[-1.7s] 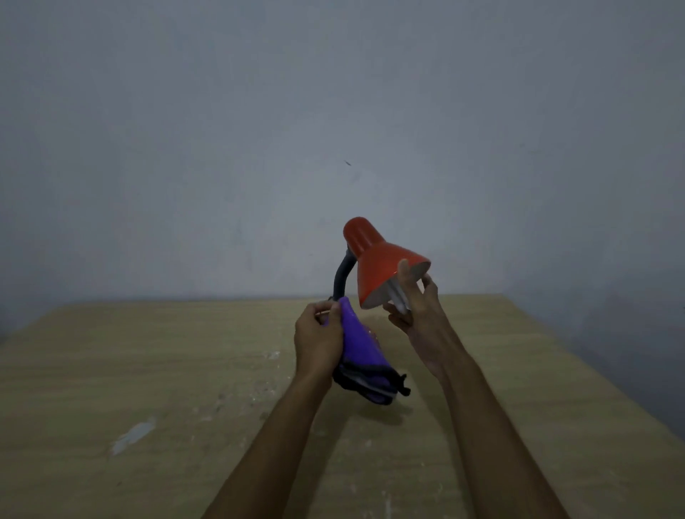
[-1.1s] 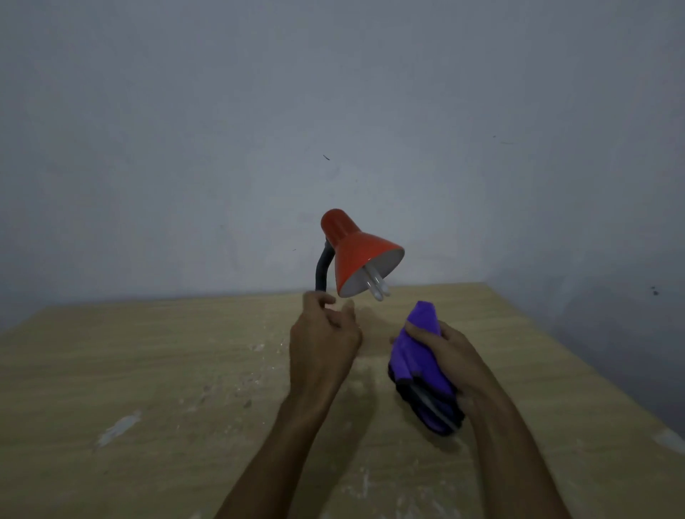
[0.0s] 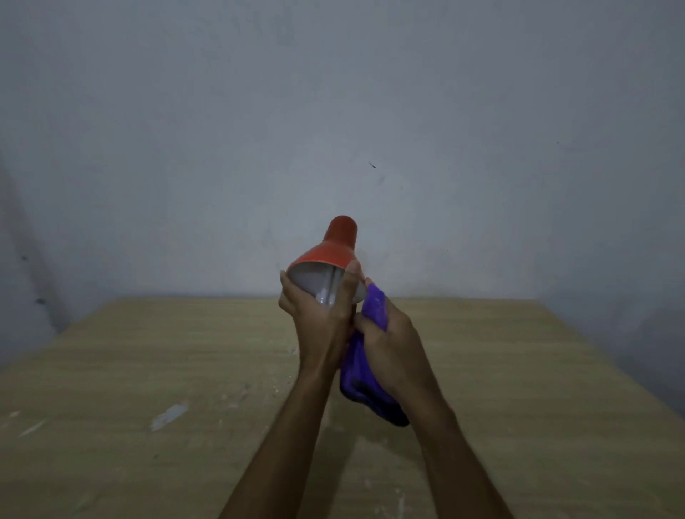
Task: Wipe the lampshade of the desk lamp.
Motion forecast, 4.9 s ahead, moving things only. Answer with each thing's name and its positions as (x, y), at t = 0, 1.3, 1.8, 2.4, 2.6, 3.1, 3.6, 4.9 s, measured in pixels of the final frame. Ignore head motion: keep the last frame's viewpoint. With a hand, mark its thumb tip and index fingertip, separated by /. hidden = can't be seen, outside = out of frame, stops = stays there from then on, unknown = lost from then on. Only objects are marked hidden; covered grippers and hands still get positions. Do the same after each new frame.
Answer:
red desk lamp: (330, 260) (297, 256) (299, 254) (301, 255) (303, 255) (326, 262) (393, 260) (400, 269)
purple cloth with black trim: (365, 358) (341, 241) (319, 311) (319, 326) (333, 315) (352, 280) (436, 253) (334, 334)
left hand: (356, 264)/(288, 265) (291, 272)/(271, 252) (293, 263)/(274, 253) (301, 264)/(277, 256) (307, 265)/(272, 262) (304, 253)/(300, 268) (385, 271)/(373, 291) (326, 295)/(332, 310)
right hand: (359, 311)/(355, 283) (334, 219)/(346, 217) (330, 278)/(325, 274) (326, 291)/(321, 286) (346, 281)/(346, 271) (349, 247)/(356, 230) (427, 236)/(419, 225) (380, 299)/(467, 282)

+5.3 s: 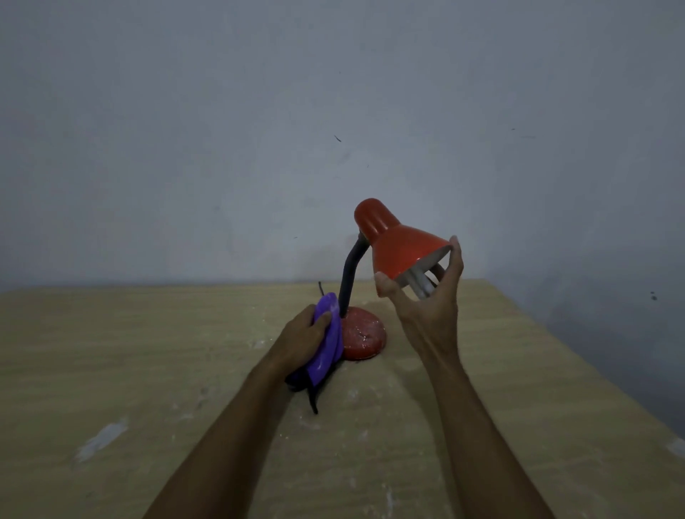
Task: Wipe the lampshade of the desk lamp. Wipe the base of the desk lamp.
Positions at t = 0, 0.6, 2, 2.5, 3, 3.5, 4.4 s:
red desk lamp: (398, 248) (422, 242) (410, 242) (394, 245) (385, 217) (386, 219) (353, 248)
purple cloth with black trim: (323, 346) (377, 262) (348, 331) (349, 333) (350, 331) (349, 332) (419, 364)
left hand: (329, 309)/(330, 322) (368, 221)/(357, 205) (346, 302)/(335, 291) (362, 329)/(337, 307) (362, 328)/(340, 313) (365, 330)/(340, 310) (367, 325)/(359, 321)
right hand: (376, 279)/(452, 235) (417, 271)/(451, 226) (395, 272)/(446, 229) (350, 274)/(439, 236) (336, 212)/(429, 187) (338, 214)/(427, 190) (410, 336)/(414, 328)

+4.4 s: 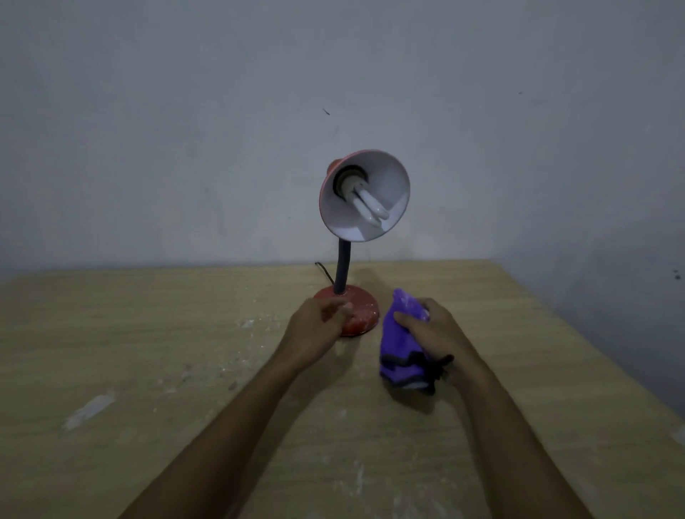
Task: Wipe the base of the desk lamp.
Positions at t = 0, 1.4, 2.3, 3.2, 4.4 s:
purple cloth with black trim: (405, 344) (364, 281) (356, 295) (368, 295) (372, 309)
left hand: (351, 304)/(345, 300) (336, 341)/(306, 293) stops
right hand: (396, 315)/(402, 308) (357, 289)/(352, 263) (360, 296)/(351, 293) (348, 277)/(351, 269) (357, 288)/(350, 282)

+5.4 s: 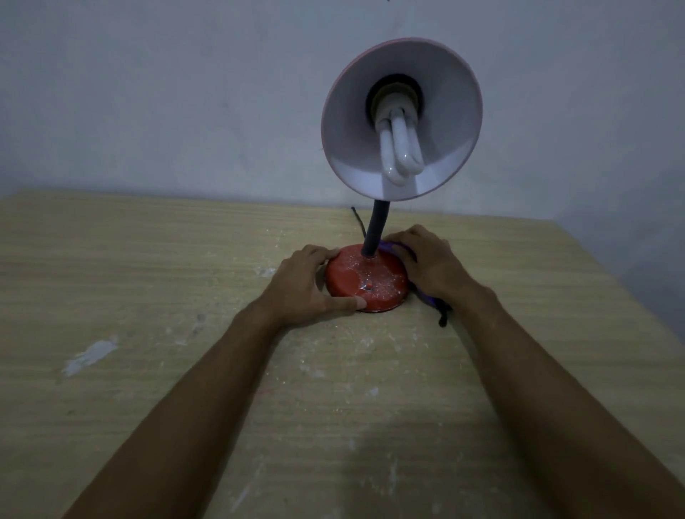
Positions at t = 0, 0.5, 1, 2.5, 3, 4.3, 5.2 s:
purple cloth with black trim: (413, 275) (440, 289) (448, 297) (420, 327) (429, 337) (421, 296) (418, 297)
left hand: (366, 305)/(339, 250) (366, 305)/(339, 251) (367, 305)/(340, 249) (359, 301)/(338, 251) (361, 302)/(338, 251) (352, 299)/(335, 252) (348, 294)/(334, 252)
right hand: (393, 243)/(383, 242) (424, 249)/(406, 245) (437, 260)/(419, 252) (420, 281)/(419, 271) (423, 290)/(424, 282) (401, 256)/(388, 254) (394, 254)/(385, 251)

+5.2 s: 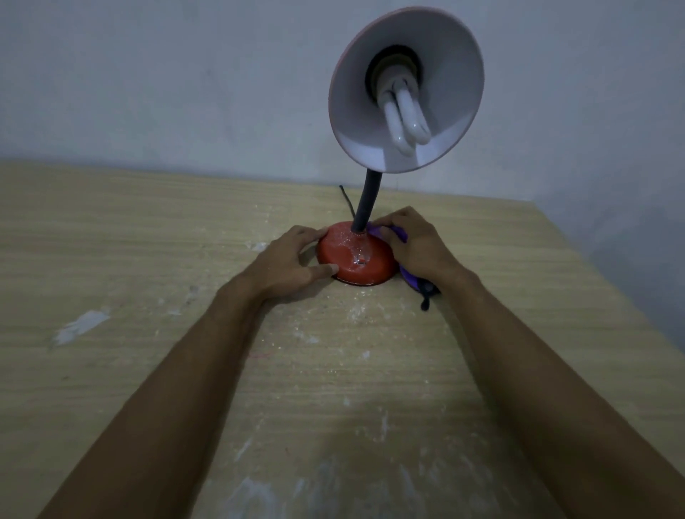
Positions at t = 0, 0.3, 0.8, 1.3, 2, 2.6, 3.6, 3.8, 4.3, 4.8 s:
purple cloth with black trim: (406, 270) (414, 306) (407, 285) (402, 259) (382, 324) (373, 321) (323, 310) (314, 308) (351, 311) (313, 314)
left hand: (339, 266)/(325, 227) (340, 268)/(326, 228) (336, 263)/(325, 226) (337, 264)/(326, 226) (337, 266)/(324, 230) (315, 228)/(324, 233) (336, 253)/(344, 254) (334, 242)/(338, 250) (336, 265)/(340, 261) (305, 251)/(308, 238)
right hand: (384, 229)/(374, 225) (386, 274)/(369, 273) (382, 241)/(374, 238) (392, 217)/(385, 210) (360, 287)/(342, 279) (347, 291)/(338, 279) (352, 249)/(343, 250) (352, 250)/(341, 252) (372, 249)/(358, 246) (347, 267)/(345, 253)

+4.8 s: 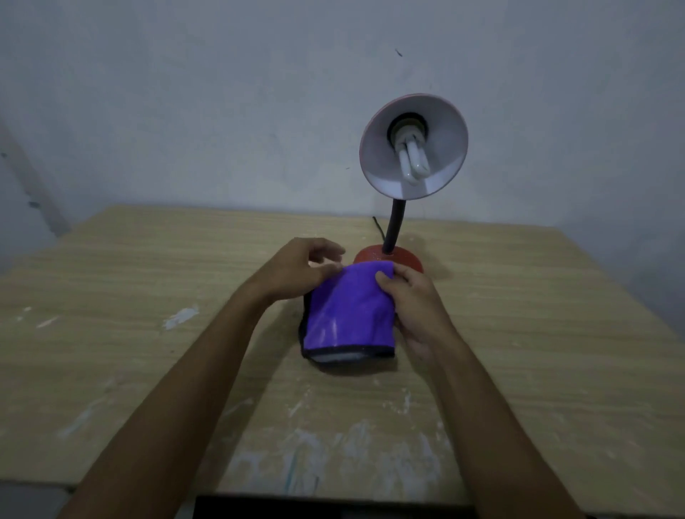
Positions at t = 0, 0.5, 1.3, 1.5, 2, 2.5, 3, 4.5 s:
purple cloth with black trim: (349, 312) (346, 291) (374, 230) (375, 237) (357, 249) (351, 248) (346, 281) (336, 295)
left hand: (343, 262)/(346, 253) (327, 248)/(338, 255) (367, 233)/(384, 224) (381, 234)/(397, 240) (361, 261)/(373, 257) (376, 236)/(374, 253) (352, 291)/(360, 289) (366, 291)/(355, 314)
right hand: (376, 274)/(374, 265) (384, 268)/(378, 260) (417, 259)/(418, 256) (397, 259)/(407, 256) (380, 288)/(403, 253) (378, 287)/(404, 252) (378, 288)/(401, 254) (390, 283)/(399, 260)

